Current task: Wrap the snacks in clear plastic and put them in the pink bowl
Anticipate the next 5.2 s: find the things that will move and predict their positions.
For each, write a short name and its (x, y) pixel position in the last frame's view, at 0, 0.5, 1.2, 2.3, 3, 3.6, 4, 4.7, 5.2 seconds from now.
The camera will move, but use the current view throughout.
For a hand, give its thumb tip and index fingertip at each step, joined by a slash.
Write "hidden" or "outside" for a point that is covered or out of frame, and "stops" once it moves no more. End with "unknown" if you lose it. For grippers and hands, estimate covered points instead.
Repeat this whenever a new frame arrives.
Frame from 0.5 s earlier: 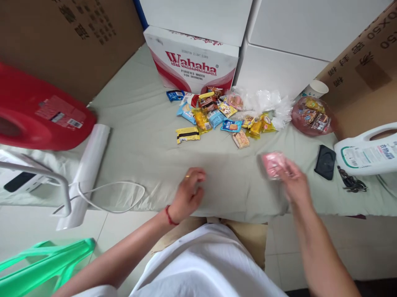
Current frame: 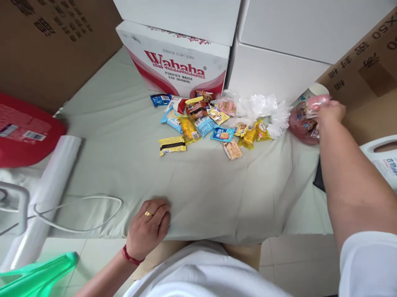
pink snack wrapped in clear plastic: (318, 105) (306, 112) (306, 118) stops
clear plastic wrap sheet: hidden hidden (279, 128) (216, 194) (218, 198) (212, 209) (216, 207) (213, 211) (223, 199)
left hand: (166, 210)/(173, 209) (165, 210)/(173, 209) (165, 211)/(172, 211) (204, 189)/(202, 191) (202, 202)/(199, 199) (202, 194)/(199, 199) (207, 204)/(202, 204) (198, 197)/(191, 191) (205, 212)/(202, 210)
right hand: (316, 101)/(315, 104) (305, 118)/(314, 117) (280, 138)/(280, 135) (236, 205)/(240, 203) (246, 206)/(245, 195) (224, 216)/(213, 217) (233, 221)/(224, 220) (230, 213)/(231, 207) (242, 208)/(244, 201)

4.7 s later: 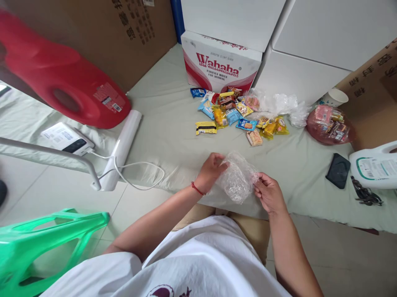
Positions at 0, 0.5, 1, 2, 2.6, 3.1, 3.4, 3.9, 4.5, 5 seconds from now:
clear plastic wrap sheet: (238, 177) (248, 166) (234, 178) (237, 169) (230, 179) (231, 180) (233, 181) (241, 180) (232, 179) (233, 181)
left hand: (228, 163)/(221, 160) (236, 171)/(231, 172) (209, 160)/(204, 159) (222, 144)/(220, 151) (202, 155)/(202, 160) (207, 147)/(206, 150) (213, 152)/(218, 150) (230, 167)/(234, 157) (213, 156)/(218, 147) (215, 156)/(219, 145)
right hand: (252, 178)/(252, 177) (263, 173)/(264, 173) (270, 170)/(270, 169) (265, 186)/(257, 184) (238, 196)/(239, 177) (231, 233)/(227, 232) (258, 177)/(253, 170) (267, 214)/(267, 200) (256, 178)/(254, 172) (234, 118)/(227, 114)

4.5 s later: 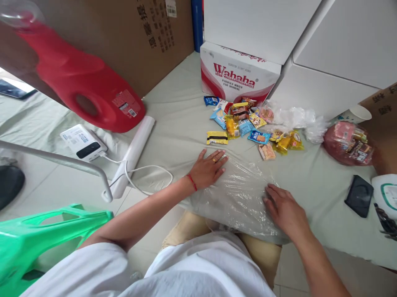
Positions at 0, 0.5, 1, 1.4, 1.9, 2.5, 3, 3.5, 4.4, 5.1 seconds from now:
clear plastic wrap sheet: (241, 194) (243, 196) (243, 196) (243, 196) (243, 196) (245, 195) (238, 187) (234, 179) (242, 188) (245, 192)
light blue snack packet: (246, 126) (242, 129) (232, 174) (237, 177) (237, 177) hidden hidden hidden hidden hidden
blue cracker packet: (259, 137) (259, 137) (259, 137) (252, 134) (243, 181) (246, 182) (247, 182) (240, 181) (245, 195) (245, 195)
left hand: (224, 169)/(229, 159) (225, 168)/(230, 157) (227, 172)/(230, 156) (226, 172)/(230, 156) (217, 169)/(226, 161) (238, 190)/(244, 184) (233, 186)/(244, 184) (232, 212)/(234, 181) (235, 191)/(240, 185) (234, 192)/(240, 186)
right hand: (268, 196)/(266, 189) (247, 129)/(240, 125) (239, 188)/(235, 171) (257, 139)/(255, 135) (246, 173)/(239, 173) (256, 228)/(246, 219) (258, 175)/(253, 178) (245, 171)/(245, 178) (246, 182)/(247, 188) (240, 176)/(238, 164)

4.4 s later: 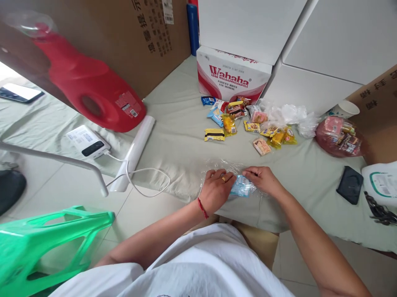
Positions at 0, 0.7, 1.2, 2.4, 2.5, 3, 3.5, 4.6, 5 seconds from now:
clear plastic wrap sheet: (240, 181) (243, 185) (239, 189) (225, 189) (223, 190) (225, 189) (228, 190) (247, 190) (249, 193)
blue cracker packet: (242, 186) (243, 187) (240, 191) (232, 189) (232, 189) (231, 189) (234, 189) (243, 186) (241, 192)
left hand: (233, 183)/(237, 178) (232, 184)/(237, 178) (231, 188)/(234, 185) (200, 188)/(200, 196) (198, 185)/(198, 192) (208, 184)/(210, 185) (216, 184)/(219, 182) (234, 192)/(237, 195) (232, 191)/(240, 194)
right hand: (242, 174)/(244, 181) (237, 170)/(235, 159) (240, 182)/(232, 182) (236, 199)/(226, 193) (236, 199)/(225, 193) (237, 199)/(225, 194) (237, 199)/(226, 193) (234, 199)/(228, 202) (263, 192)/(260, 185)

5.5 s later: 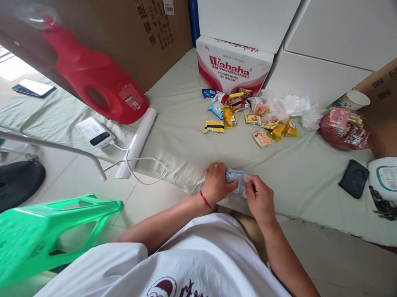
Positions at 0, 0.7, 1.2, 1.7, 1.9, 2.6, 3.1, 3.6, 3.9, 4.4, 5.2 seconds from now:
clear plastic wrap sheet: (238, 180) (242, 174) (370, 147) (353, 132) (353, 131) (359, 118) stops
light blue snack packet: hidden (242, 174) (370, 147) (353, 132) (353, 131) (359, 118) stops
clear plastic wrap sheet: hidden hidden hidden hidden hidden hidden (289, 104) (248, 146) (243, 148) (246, 150) (250, 152)
left hand: (235, 181)/(228, 173) (237, 205)/(254, 189) (205, 173)/(212, 168) (206, 174)/(214, 170) (206, 173)/(213, 170) (205, 172)/(212, 170) (206, 173)/(213, 172) (249, 148)/(245, 153) (247, 153)/(240, 156) (247, 152)/(245, 155) (239, 145)/(237, 148)
right hand: (247, 180)/(245, 182) (248, 183)/(245, 184) (369, 154)/(379, 151) (362, 140)/(368, 137) (351, 140)/(373, 127) (356, 128)/(352, 122) (288, 97)/(290, 102) (251, 147)/(250, 153) (247, 153)/(248, 152) (248, 152)/(249, 152) (262, 157)/(271, 150)

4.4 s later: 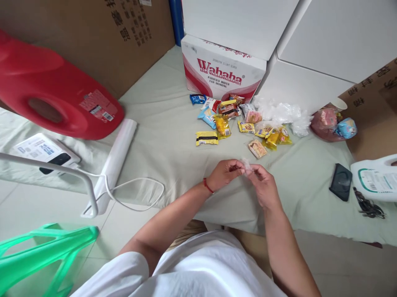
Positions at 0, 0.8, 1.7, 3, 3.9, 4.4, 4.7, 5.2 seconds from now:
clear plastic wrap sheet: (246, 167) (250, 168) (262, 175) (230, 191) (232, 180) (236, 188) (231, 189) (229, 187)
left hand: (248, 171)/(244, 172) (239, 162)/(236, 164) (235, 154)/(232, 163) (221, 172)/(209, 173) (197, 188)/(195, 194) (218, 187)/(211, 191) (216, 200)/(206, 198) (193, 157)/(189, 152)
right hand: (249, 170)/(249, 168) (263, 173)/(271, 164) (280, 174)/(281, 178) (250, 178)/(247, 178) (225, 191)/(222, 190) (218, 186)/(218, 188) (256, 175)/(258, 175) (257, 167)/(263, 169)

